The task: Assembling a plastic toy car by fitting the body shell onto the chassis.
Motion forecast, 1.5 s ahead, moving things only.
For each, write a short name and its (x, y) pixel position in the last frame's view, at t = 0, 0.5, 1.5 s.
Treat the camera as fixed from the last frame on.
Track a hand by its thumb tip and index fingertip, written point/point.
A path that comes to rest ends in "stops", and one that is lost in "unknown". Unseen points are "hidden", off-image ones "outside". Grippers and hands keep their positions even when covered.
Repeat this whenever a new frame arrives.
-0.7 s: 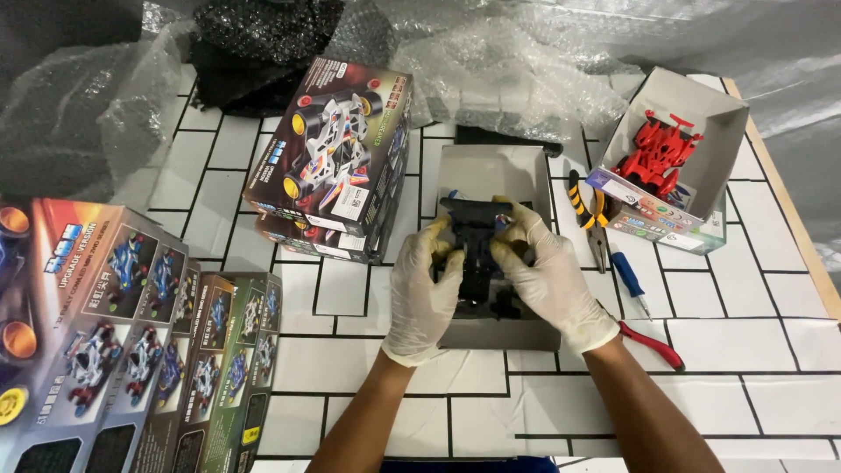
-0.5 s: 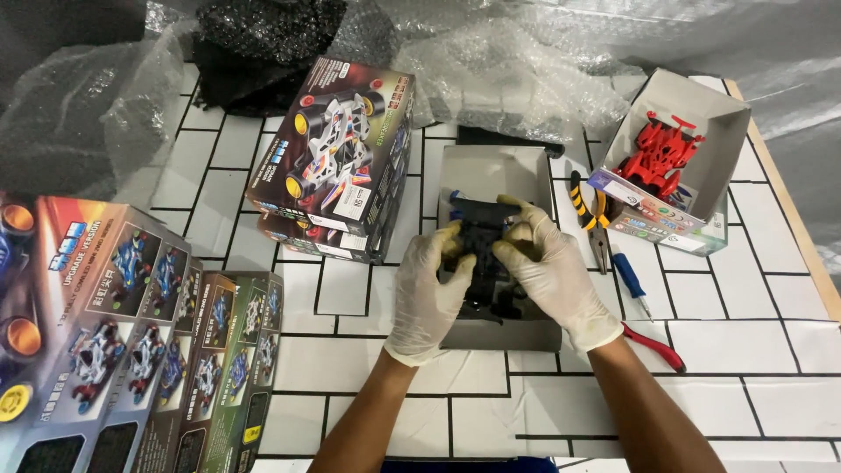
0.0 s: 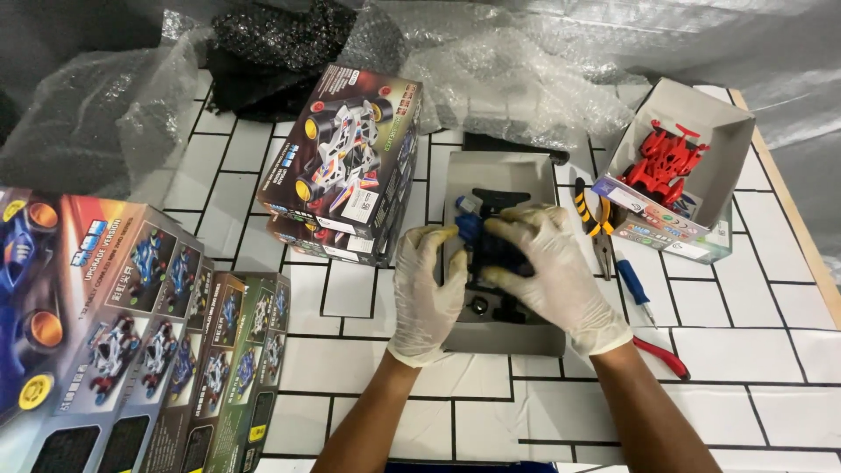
black toy car chassis: (499, 247) (504, 220) (508, 226)
left hand: (462, 252)/(454, 233) (460, 253)/(458, 235) (437, 302)/(422, 273)
right hand: (486, 271)/(489, 224) (510, 238)/(507, 211) (518, 247)/(528, 201)

